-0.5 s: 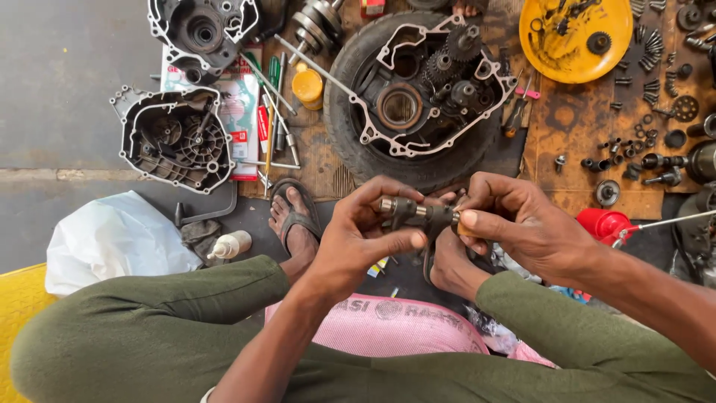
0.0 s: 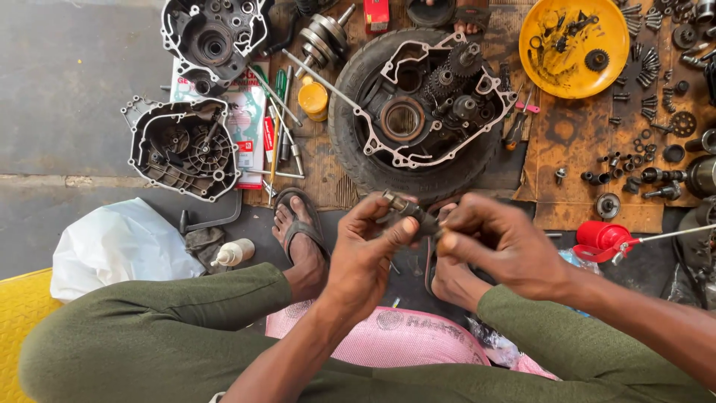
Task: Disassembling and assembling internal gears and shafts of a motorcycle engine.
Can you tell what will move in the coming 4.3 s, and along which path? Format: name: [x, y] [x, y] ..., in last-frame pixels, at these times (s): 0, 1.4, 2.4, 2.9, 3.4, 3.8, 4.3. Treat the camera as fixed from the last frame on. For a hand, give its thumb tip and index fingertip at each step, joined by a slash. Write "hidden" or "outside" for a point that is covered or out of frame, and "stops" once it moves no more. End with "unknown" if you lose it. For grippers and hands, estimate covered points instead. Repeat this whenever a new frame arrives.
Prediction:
gear shift forks on steel shaft: [414, 214] [403, 245] [409, 251] [409, 254] [432, 257] [431, 263] [424, 221]
small brown sandpaper piece: [441, 233] [438, 262] [453, 251] [460, 245] [449, 261] [441, 273] [455, 240]
left hand: [412, 227]/[416, 203] [429, 262]/[415, 241] [428, 271]/[422, 247] [434, 272]/[421, 249] [428, 277]/[422, 250] [421, 278]/[428, 252] [419, 224]/[411, 210]
right hand: [447, 244]/[452, 240] [448, 280]/[434, 258] [436, 279]/[446, 266] [464, 237]/[464, 237] [445, 275]/[448, 264] [442, 266]/[445, 267] [430, 257]/[424, 233]

